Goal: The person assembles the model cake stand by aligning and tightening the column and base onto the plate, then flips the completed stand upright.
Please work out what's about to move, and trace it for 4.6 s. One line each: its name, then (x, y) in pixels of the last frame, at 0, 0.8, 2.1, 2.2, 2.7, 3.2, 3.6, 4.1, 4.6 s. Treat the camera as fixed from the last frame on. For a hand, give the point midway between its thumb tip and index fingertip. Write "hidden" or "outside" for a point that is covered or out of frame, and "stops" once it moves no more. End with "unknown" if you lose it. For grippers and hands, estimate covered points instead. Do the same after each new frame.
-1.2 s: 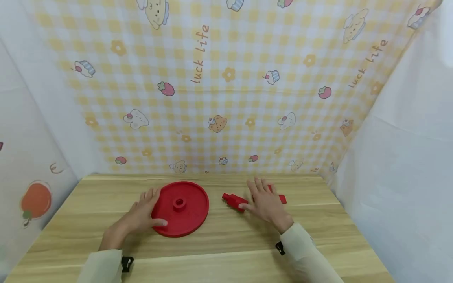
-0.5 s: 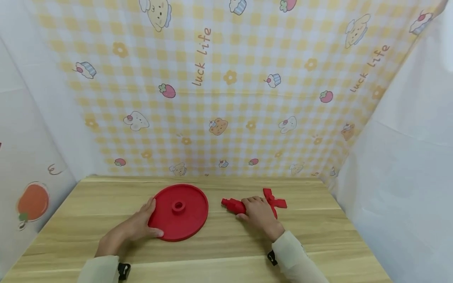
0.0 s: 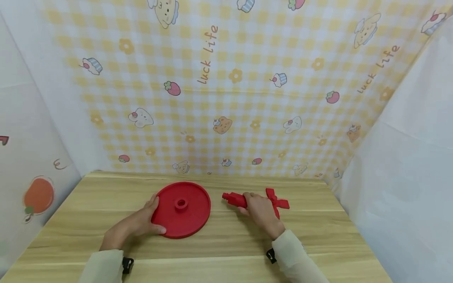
red cylindrical column: (236, 200) (205, 196) (185, 196) (185, 196) (182, 196) stops
right hand: (239, 207) (206, 202) (181, 195) (179, 194) (176, 193) (175, 195) (175, 188) (177, 187) (174, 196)

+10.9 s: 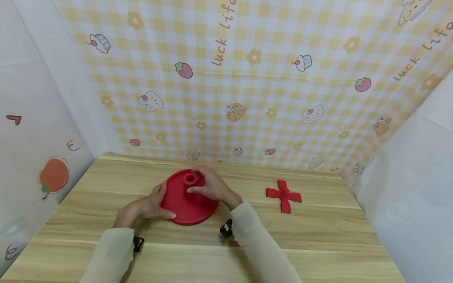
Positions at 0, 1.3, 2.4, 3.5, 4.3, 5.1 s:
right hand: (185, 181) (184, 179) (183, 177) (182, 182) (184, 182) (240, 173)

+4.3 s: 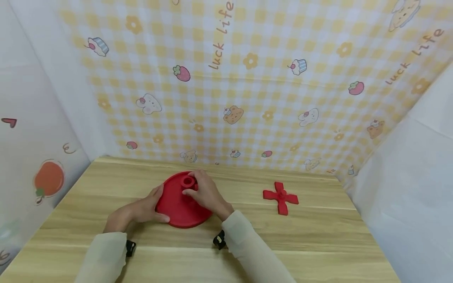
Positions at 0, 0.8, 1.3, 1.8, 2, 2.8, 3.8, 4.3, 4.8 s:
red cross-shaped base: (281, 197) (281, 197) (281, 197) (281, 197) (280, 198) (261, 187) (232, 176) (224, 174) (213, 173)
right hand: (182, 184) (237, 175) (281, 182) (292, 199) (291, 202) (273, 190) (240, 175) (226, 168) (211, 163)

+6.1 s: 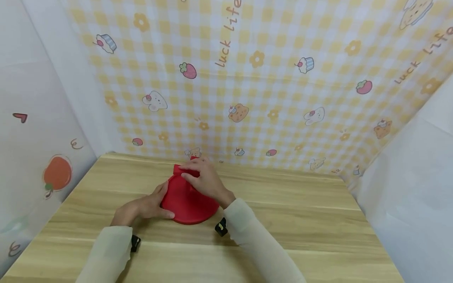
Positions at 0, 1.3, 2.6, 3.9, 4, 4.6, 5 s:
right hand: (176, 172) (206, 172) (200, 188) (206, 180) (205, 182) (202, 189) (200, 193)

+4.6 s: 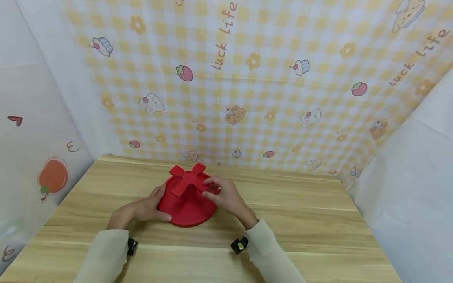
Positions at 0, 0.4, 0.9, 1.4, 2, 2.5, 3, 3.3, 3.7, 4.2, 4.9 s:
right hand: (199, 191) (197, 195) (192, 198) (189, 192) (201, 184) (197, 192) (191, 194) (189, 196) (189, 195) (188, 199) (186, 199)

